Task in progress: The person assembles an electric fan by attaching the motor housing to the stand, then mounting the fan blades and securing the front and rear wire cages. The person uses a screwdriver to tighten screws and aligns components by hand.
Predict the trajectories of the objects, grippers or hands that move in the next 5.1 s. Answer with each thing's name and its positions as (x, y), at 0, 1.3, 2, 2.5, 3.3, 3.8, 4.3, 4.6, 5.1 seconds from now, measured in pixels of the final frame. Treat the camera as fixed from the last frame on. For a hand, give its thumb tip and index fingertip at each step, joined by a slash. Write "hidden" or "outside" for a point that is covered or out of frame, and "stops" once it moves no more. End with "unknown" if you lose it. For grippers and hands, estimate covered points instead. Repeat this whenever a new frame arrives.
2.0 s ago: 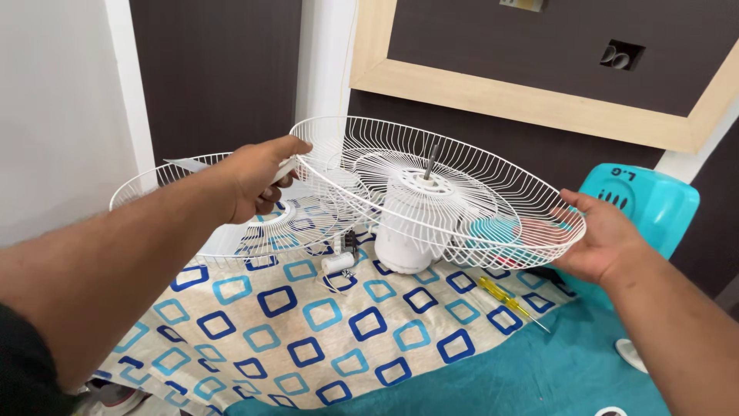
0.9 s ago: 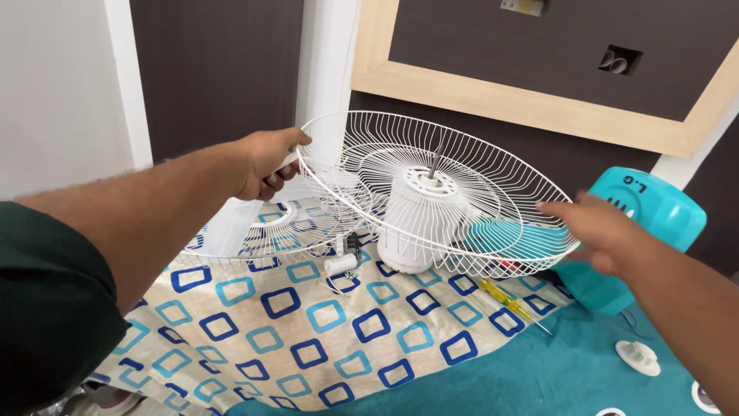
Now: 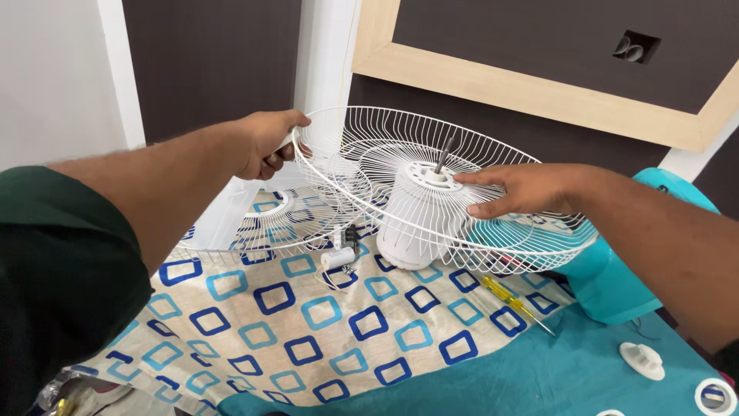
white rear wire cage: (439, 187) (438, 180) (435, 181) (431, 181) (437, 179) (435, 182) (431, 179) stops
white plastic lock nut: (285, 141) hidden (284, 150) hidden hidden (292, 163) (293, 160) (295, 126) (281, 150)
left hand: (305, 120)/(305, 154) (294, 122)/(291, 151) (298, 124)/(297, 163) (288, 120)/(286, 152) (304, 122)/(307, 151) (315, 130)/(314, 164) (313, 132)/(309, 166) (315, 106)/(312, 132) (298, 123)/(295, 153)
right hand: (466, 214)/(458, 181) (474, 202)/(461, 164) (472, 198)/(457, 175) (501, 176)/(507, 153) (560, 209)/(535, 205) (561, 197)/(543, 200) (555, 200)/(538, 205) (554, 203)/(539, 209) (570, 182)/(555, 189)

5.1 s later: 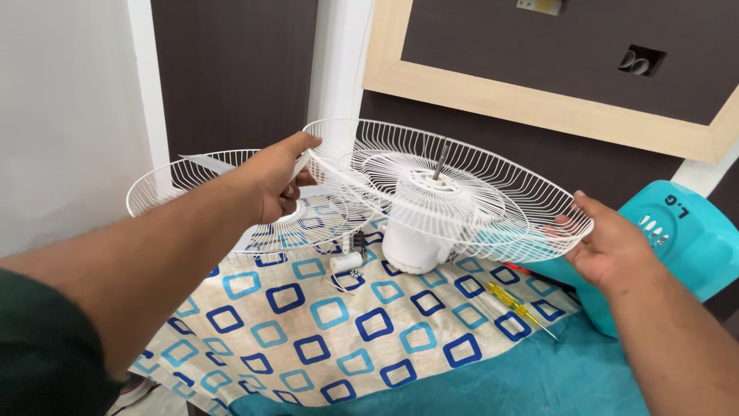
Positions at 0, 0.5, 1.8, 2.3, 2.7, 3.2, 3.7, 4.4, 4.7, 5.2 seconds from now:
white plastic lock nut: (300, 164) (311, 175) hidden hidden hidden hidden hidden hidden hidden (306, 123)
left hand: (316, 139)/(313, 166) (326, 141)/(326, 178) (323, 87)/(302, 101) (399, 185)/(399, 165) (414, 187)/(392, 183) (412, 192)/(387, 187) (414, 194)/(393, 184) (406, 196)/(389, 192) (354, 109)/(330, 96) (316, 127)/(312, 133)
right hand: (581, 196)/(566, 203) (577, 199)/(565, 208) (431, 192)/(442, 174) (432, 196)/(437, 179) (446, 177)/(444, 185) (438, 175)/(442, 182) (433, 176)/(445, 180) (428, 178)/(434, 180) (436, 175)/(439, 178) (434, 177)/(441, 181)

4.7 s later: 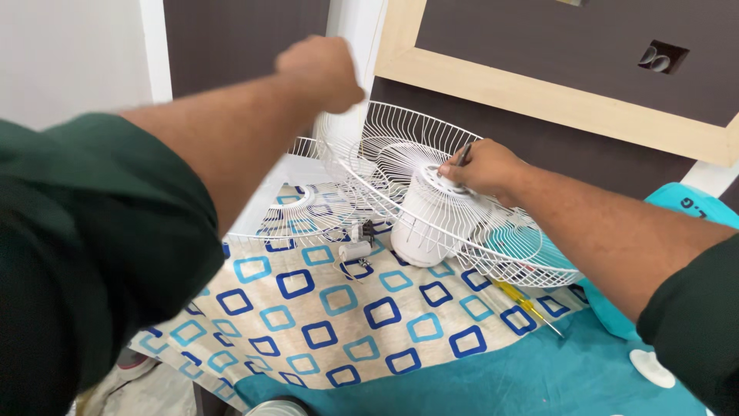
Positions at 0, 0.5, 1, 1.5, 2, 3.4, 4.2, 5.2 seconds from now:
white rear wire cage: (453, 192) (452, 196) (442, 197) (432, 197) (445, 198) (464, 210) (459, 209) (458, 207)
white plastic lock nut: hidden (309, 116) (298, 143) hidden hidden (465, 160) (453, 186) (451, 188)
left hand: (358, 103)/(335, 88) (319, 120)/(315, 126) (316, 140)/(305, 154) (294, 144)/(293, 143) (319, 124)/(304, 113) (436, 222)/(414, 185) (433, 221)/(411, 181) (430, 222)/(409, 181)
right hand: (441, 173)/(444, 176) (439, 175)/(446, 179) (433, 177)/(438, 179) (427, 184)/(429, 178) (450, 192)/(450, 163) (477, 167)/(475, 160) (450, 190)/(452, 193) (457, 200)/(459, 196)

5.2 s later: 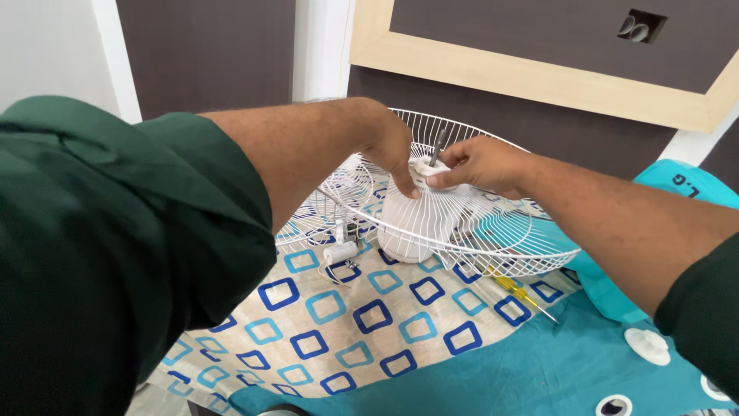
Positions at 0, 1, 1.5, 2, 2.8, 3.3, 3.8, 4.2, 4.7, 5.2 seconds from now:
left hand: (409, 207)/(386, 166) (409, 208)/(384, 171) (410, 207)/(387, 171) (410, 207)/(390, 171) (410, 206)/(388, 176) (413, 208)/(392, 174) (412, 207)/(388, 169) (416, 208)/(394, 172) (297, 73)/(286, 70) (253, 213)/(232, 206)
right hand: (436, 182)/(438, 177) (432, 182)/(435, 173) (431, 186)/(445, 181) (432, 187)/(452, 180) (430, 183)/(422, 143) (436, 184)/(438, 166) (423, 178)/(453, 176) (420, 178)/(459, 185) (441, 188)/(458, 181) (447, 194)/(459, 176)

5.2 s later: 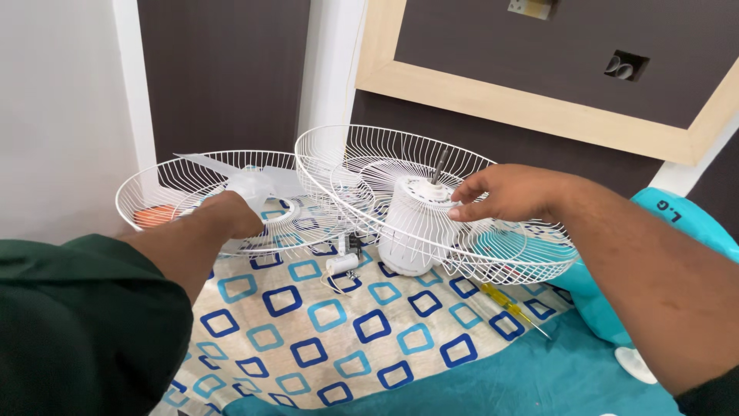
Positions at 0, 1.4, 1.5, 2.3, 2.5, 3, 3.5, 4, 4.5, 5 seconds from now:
white front wire cage: (269, 209) (269, 209) (269, 209) (269, 209) (269, 209) (269, 209) (269, 209) (251, 216) (192, 158) outside
translucent fan blade: (249, 186) (442, 123) (442, 127) (443, 140) (442, 146) (439, 163) (429, 154) (434, 155) (442, 156) (442, 160)
left hand: (261, 229)/(241, 221) (435, 117)/(422, 123) (435, 126)/(422, 128) (421, 144)/(407, 148) (415, 160)/(401, 158) (411, 189)/(386, 165) (248, 170)/(230, 173) (221, 280)/(221, 263) (160, 149)/(149, 150) outside
right hand: (449, 216)/(459, 200) (505, 161)/(489, 110) (494, 161)/(477, 121) (481, 165)/(468, 132) (477, 175)/(464, 142) (457, 187)/(462, 149) (441, 149)/(466, 159) (438, 175)/(466, 165) (452, 180)/(473, 166) (508, 88)/(533, 76)

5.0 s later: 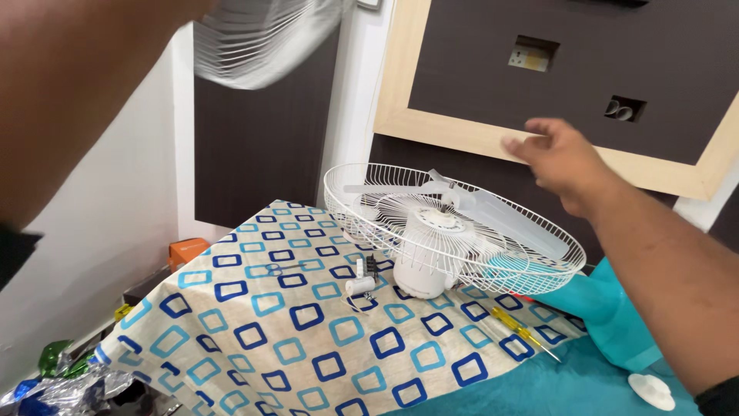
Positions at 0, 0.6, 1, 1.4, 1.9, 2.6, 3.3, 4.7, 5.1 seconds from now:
white front wire cage: (268, 32) (502, 95) (460, 188) (451, 208) (450, 212) stops
left hand: (254, 5)/(244, 35) (360, 25)/(372, 48) (360, 132)/(352, 151) (361, 153)/(351, 168) (364, 160)/(350, 176) (334, 150)/(321, 167) (384, 312)/(377, 276) (291, 189)/(292, 188) (312, 141)/(313, 150)
right hand: (505, 139)/(528, 128) (644, 108)/(606, 117) (579, 200)/(555, 207) (565, 211)/(539, 216) (570, 211)/(540, 222) (607, 232)/(585, 255) (512, 357)/(530, 328) (605, 264)/(609, 263) (582, 220)/(583, 223)

